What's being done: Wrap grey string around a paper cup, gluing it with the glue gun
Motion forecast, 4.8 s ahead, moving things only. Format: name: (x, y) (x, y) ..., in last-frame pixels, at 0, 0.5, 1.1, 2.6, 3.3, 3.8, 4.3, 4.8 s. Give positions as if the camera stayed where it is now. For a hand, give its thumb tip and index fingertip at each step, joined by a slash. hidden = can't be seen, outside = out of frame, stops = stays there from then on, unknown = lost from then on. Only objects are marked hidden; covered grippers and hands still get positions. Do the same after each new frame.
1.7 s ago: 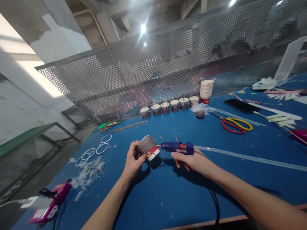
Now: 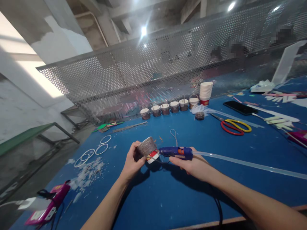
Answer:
string-wrapped paper cup: (149, 149) (148, 149) (152, 148) (157, 155) (158, 156) (156, 158) (158, 156) (161, 152)
blue hot glue gun: (177, 153) (178, 150) (173, 160) (173, 149) (174, 148) (175, 147) (176, 145) (176, 145)
left hand: (147, 156)/(141, 152) (147, 156)/(141, 152) (153, 157)/(149, 152) (158, 159)/(154, 158) (154, 158)/(153, 157) (147, 148)/(148, 153) (152, 154)/(153, 153) (155, 156)/(158, 146)
right hand: (170, 158)/(174, 166) (170, 157)/(174, 165) (167, 165)/(175, 170) (168, 156)/(171, 155) (169, 155)/(171, 153) (167, 154)/(171, 152) (167, 151)/(167, 155) (172, 151)/(171, 149)

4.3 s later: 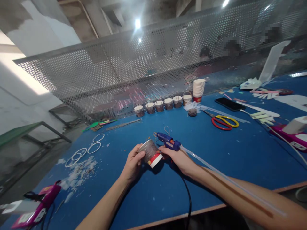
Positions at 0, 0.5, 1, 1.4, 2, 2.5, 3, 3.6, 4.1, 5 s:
string-wrapped paper cup: (151, 153) (154, 149) (147, 145) (142, 142) (142, 143) (142, 144) (142, 144) (143, 144) (143, 144) (148, 148)
blue hot glue gun: (168, 141) (169, 141) (173, 141) (166, 153) (166, 155) (167, 153) (167, 153) (169, 147) (164, 156) (166, 144)
grey string: (168, 130) (168, 130) (162, 155) (166, 134) (166, 134) (166, 134) (166, 134) (166, 134) (166, 134) (166, 131)
left hand: (145, 151)/(146, 150) (148, 153)/(151, 143) (146, 153)/(142, 142) (142, 149)/(138, 143) (143, 150)/(138, 143) (143, 151)/(138, 145) (143, 151)/(138, 145) (143, 151)/(139, 146) (144, 151)/(141, 146) (149, 151)/(145, 146)
right hand: (159, 148)/(159, 151) (164, 148)/(164, 145) (166, 146)/(169, 148) (161, 157)/(167, 162) (161, 158)/(167, 164) (162, 156)/(168, 162) (162, 157)/(169, 163) (163, 152)/(171, 158) (160, 161)/(167, 168) (160, 153)/(162, 152)

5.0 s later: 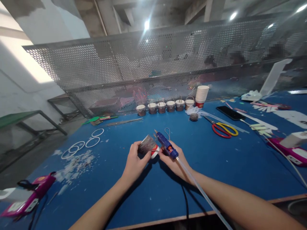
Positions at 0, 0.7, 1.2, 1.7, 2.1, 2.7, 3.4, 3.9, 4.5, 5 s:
string-wrapped paper cup: (149, 147) (153, 152) (153, 151) (153, 151) (152, 152) (153, 147) (147, 144) (142, 141) stops
blue hot glue gun: (167, 145) (170, 143) (170, 142) (170, 142) (169, 142) (170, 142) (180, 139) (167, 155) (164, 158) (168, 151)
grey string: (168, 132) (169, 131) (169, 131) (169, 131) (169, 131) (169, 131) (166, 146) (167, 136) stops
left hand: (149, 151)/(146, 145) (153, 156)/(151, 150) (152, 155)/(150, 150) (150, 154)/(149, 152) (142, 147)/(143, 153) (143, 147)/(146, 139) (145, 151)/(142, 144) (143, 149)/(139, 143) stops
right hand: (160, 153)/(162, 152) (163, 149)/(164, 149) (163, 150)/(164, 149) (163, 150)/(164, 150) (162, 150)/(164, 150) (162, 149)/(163, 145) (171, 142)/(172, 145) (159, 159)/(167, 165) (159, 161)/(166, 166) (162, 154)/(169, 162)

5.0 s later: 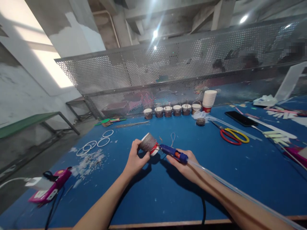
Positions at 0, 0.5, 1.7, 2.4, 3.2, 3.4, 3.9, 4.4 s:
string-wrapped paper cup: (150, 144) (149, 146) (159, 154) (155, 150) (151, 145) (151, 147) stops
blue hot glue gun: (174, 153) (176, 152) (176, 146) (175, 144) (185, 138) (186, 137) (184, 139) (180, 148)
grey string: (173, 139) (173, 139) (177, 136) (170, 162) (165, 178) stops
left hand: (148, 152)/(145, 147) (148, 153)/(145, 147) (154, 163)/(155, 155) unknown
right hand: (168, 157)/(175, 165) (169, 155)/(178, 162) (170, 153)/(171, 152) (173, 152)/(173, 151) (175, 143)/(176, 144) (176, 142)/(178, 142) (173, 147)/(176, 144) (171, 161)/(173, 154)

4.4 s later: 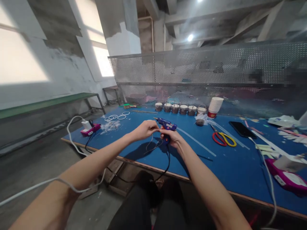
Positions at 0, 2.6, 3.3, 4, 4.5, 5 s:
blue hot glue gun: (166, 126) (178, 127) (179, 129) (178, 128) (178, 129) (176, 130)
left hand: (160, 130)/(158, 133) (129, 127)/(129, 129) (124, 117)/(126, 118) (123, 121)/(122, 123) (118, 123)/(118, 120) (144, 132)/(150, 126)
right hand: (158, 131)/(161, 129) (172, 125)/(171, 126) (171, 131)/(173, 133) (171, 131)/(173, 132) (171, 131)/(172, 133) (168, 132)/(169, 133)

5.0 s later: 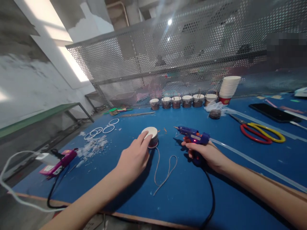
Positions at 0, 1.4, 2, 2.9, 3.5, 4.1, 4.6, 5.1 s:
string-wrapped paper cup: (151, 137) (169, 138) (169, 140) (172, 144) (172, 145) (169, 143) (170, 138) (168, 137)
grey string: (164, 170) (171, 165) (173, 164) (180, 158) (180, 159) (176, 173) (177, 169) (176, 169)
left hand: (144, 150)/(150, 137) (175, 148)/(169, 143) (174, 145)/(168, 141) (178, 151)/(173, 149) (175, 151)/(170, 151) (172, 148)/(167, 146) (172, 146)/(168, 136) (173, 145)/(168, 140)

